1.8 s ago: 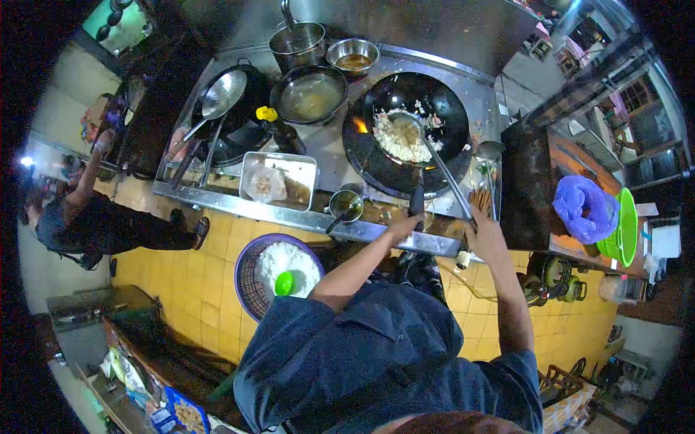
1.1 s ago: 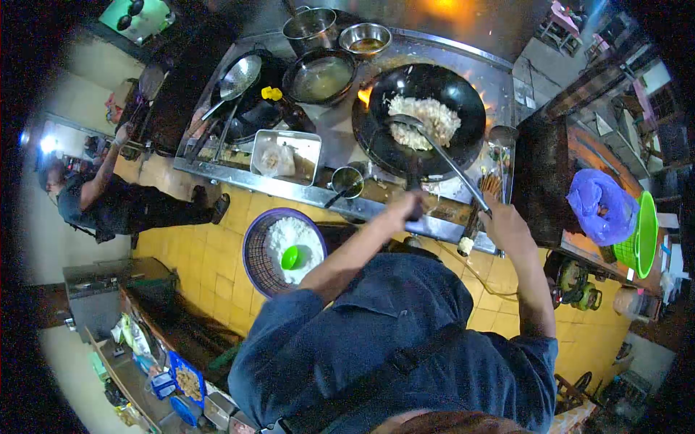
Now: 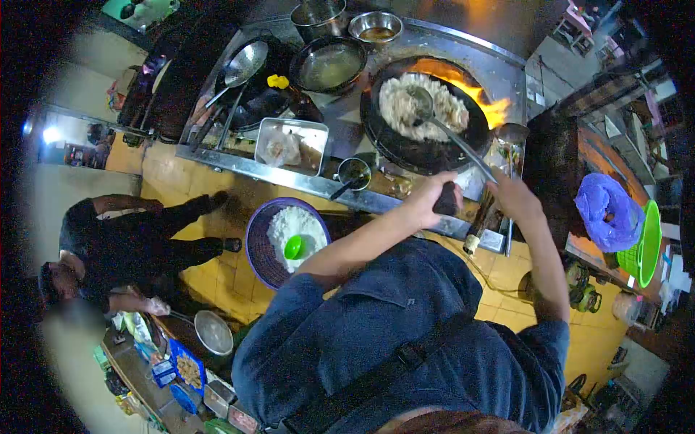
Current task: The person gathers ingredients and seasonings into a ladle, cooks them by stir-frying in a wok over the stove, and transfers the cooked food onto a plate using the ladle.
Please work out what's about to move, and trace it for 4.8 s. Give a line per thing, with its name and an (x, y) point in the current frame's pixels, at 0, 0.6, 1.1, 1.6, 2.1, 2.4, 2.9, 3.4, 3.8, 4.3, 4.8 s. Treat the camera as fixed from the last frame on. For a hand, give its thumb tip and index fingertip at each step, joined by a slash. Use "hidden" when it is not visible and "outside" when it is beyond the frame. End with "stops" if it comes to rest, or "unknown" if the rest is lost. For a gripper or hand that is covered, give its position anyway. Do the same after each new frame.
black wok with handle: (426, 119) (429, 116) (435, 95) (434, 93) (430, 111) (432, 118) (433, 100) (432, 127) (432, 126) (430, 102) (428, 109)
long-handled metal ladle: (454, 136) (469, 157) (469, 123) (464, 115) (456, 150) (459, 151) (459, 134) (455, 143) (458, 156) (476, 120) (459, 141)
left hand: (454, 174)/(455, 184) (432, 183)/(431, 190) (426, 173)/(420, 167) (433, 172)/(430, 175) (434, 173)/(433, 180) (443, 180)/(440, 191) (429, 176)/(426, 178) (461, 177)/(459, 187) (459, 198)/(456, 209) (432, 178)/(430, 182) (448, 169)/(448, 179)
right hand: (496, 180)/(492, 164) (505, 222)/(504, 193) (485, 181)/(492, 170) (476, 157)/(480, 160) (513, 210)/(507, 181) (507, 214)/(500, 187) (478, 170)/(480, 165) (510, 196)/(507, 175) (506, 220)/(499, 193) (497, 186)/(499, 180) (487, 181)/(494, 180)

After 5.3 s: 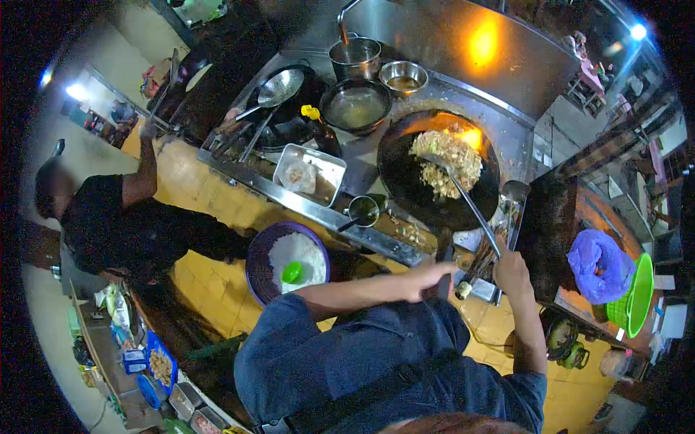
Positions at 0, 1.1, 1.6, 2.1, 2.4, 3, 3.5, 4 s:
black wok with handle: (439, 174) (443, 145) stops
long-handled metal ladle: (469, 203) (446, 125) (416, 118) (427, 123) (429, 126) (443, 132) (430, 123) (449, 136)
left hand: (458, 262)/(454, 274) (378, 264)/(377, 264) (362, 238)/(364, 237) (357, 244)/(361, 244) (354, 244)/(358, 244) (361, 252)/(358, 250) (357, 246)/(357, 246) (351, 245)/(352, 244)
right hand: (501, 257)/(501, 233) (491, 115)/(485, 120) (459, 98)/(455, 112) (451, 115)/(450, 132) (461, 106)/(458, 121) (486, 117)/(482, 128) (482, 95)/(474, 107) (482, 121)/(490, 122)

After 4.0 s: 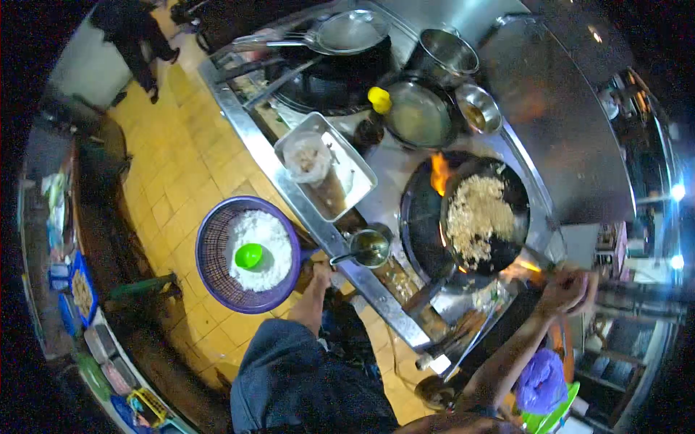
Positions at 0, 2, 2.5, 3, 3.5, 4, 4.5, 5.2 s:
black wok with handle: (485, 215) (485, 215) (483, 217) (473, 238) (474, 250) (479, 213) stops
long-handled metal ladle: (523, 250) (499, 257) (512, 278) (499, 346) (507, 332) (492, 289) (483, 223) (483, 223)
left hand: (328, 256)/(329, 254) (332, 264)/(331, 261) (428, 302)/(419, 317) (456, 336)/(453, 338) (447, 384)/(445, 373) (439, 306)/(436, 305) (370, 308)/(369, 303) (354, 303)/(353, 297)
right hand: (567, 269)/(568, 268) (472, 314)/(476, 314) (478, 314)/(480, 317) (489, 387)/(501, 368) (484, 372)/(498, 354) (460, 321)/(471, 311) (400, 108)/(399, 104) (405, 109)/(405, 110)

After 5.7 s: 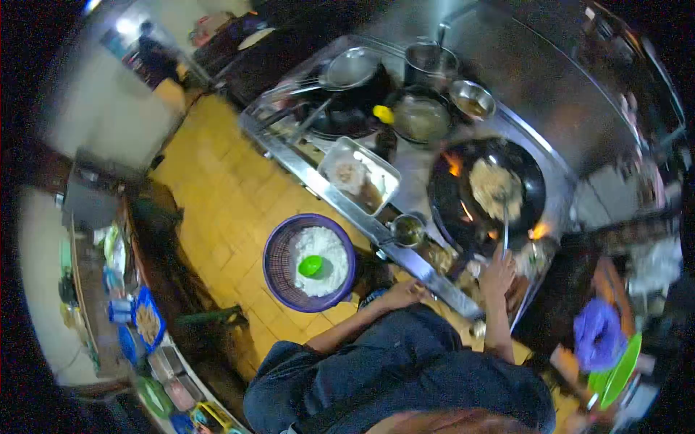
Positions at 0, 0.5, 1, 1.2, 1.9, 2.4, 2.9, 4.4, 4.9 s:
black wok with handle: (496, 190) (496, 190) (499, 191) (502, 188) (512, 197) (528, 212) (528, 212) (511, 197) (500, 194)
long-handled metal ladle: (506, 222) (545, 245) (577, 311) (554, 286) (559, 299) (561, 310) (548, 315) (554, 283) (530, 261)
left hand: (425, 293)/(424, 286) (444, 291)/(440, 283) (455, 275)/(449, 270) (457, 281)/(452, 268) (459, 285)/(456, 268) (478, 299)/(477, 283) (487, 324)/(496, 314) (455, 278)/(450, 266) (453, 295)/(451, 279)
right hand: (486, 263)/(499, 244) (514, 280)/(518, 274) (536, 306)/(536, 303) (501, 292)/(507, 286) (503, 302)/(508, 293) (501, 305)/(511, 295) (496, 314)/(506, 297) (503, 287)/(520, 275) (487, 285)/(502, 274)

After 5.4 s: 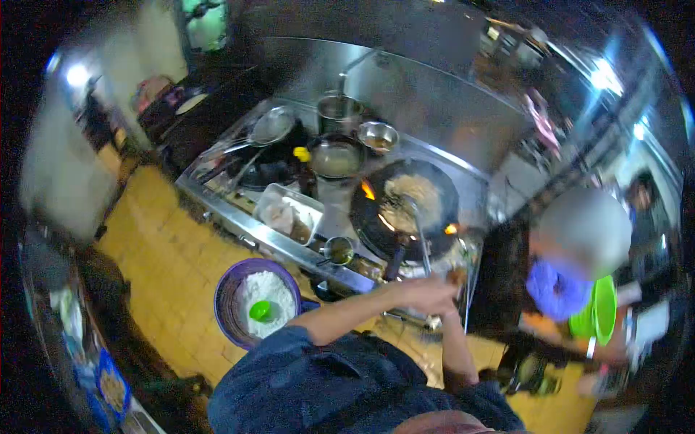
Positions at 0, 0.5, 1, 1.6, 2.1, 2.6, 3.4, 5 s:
black wok with handle: (413, 203) (413, 203) (418, 202) (413, 223) (407, 215) (411, 205) (419, 200) (414, 201)
long-handled metal ladle: (420, 233) (455, 245) (438, 232) (433, 246) (452, 237) (422, 246) (443, 236) (432, 235)
left hand: (451, 316)/(454, 300) (460, 313)/(465, 310) (406, 265)/(405, 270) (418, 286)/(418, 294) (404, 275)/(401, 283) (400, 263)/(399, 268) (402, 263)/(402, 267) (392, 257)/(384, 246)
right hand: (428, 283)/(435, 275) (444, 282)/(453, 270) (436, 274)/(442, 262) (455, 294)/(459, 276) (466, 286)/(473, 270) (429, 288)/(432, 274) (451, 266)/(452, 256) (433, 278)/(441, 263)

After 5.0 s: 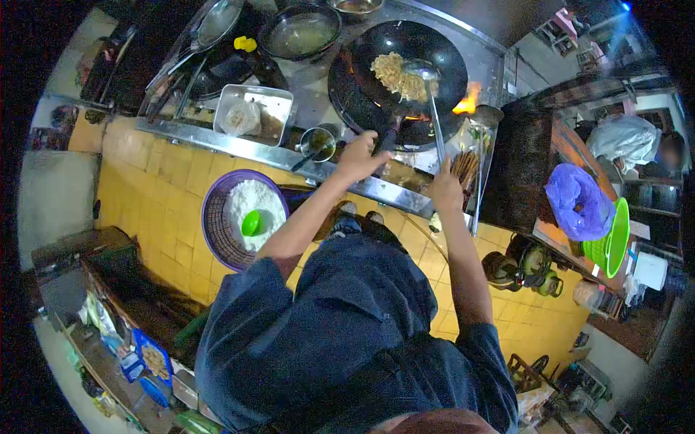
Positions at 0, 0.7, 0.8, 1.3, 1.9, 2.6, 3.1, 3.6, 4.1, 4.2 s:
black wok with handle: (408, 74) (475, 83) (475, 83) (475, 83) (475, 83) (409, 69) (407, 81) (415, 102) (430, 94) (433, 99)
long-handled metal ladle: (435, 117) (428, 143) (427, 150) (444, 150) (469, 150) (452, 113) (420, 118) (452, 157) (448, 157) (455, 147)
right hand: (439, 173)/(449, 154) (422, 197)/(432, 181) (429, 196)/(439, 183) (422, 195)/(428, 191) (465, 201)/(463, 200) (460, 162)/(464, 153) (449, 168)/(454, 158) (473, 204)/(477, 192) (462, 208)/(468, 199) (467, 202)/(476, 192)

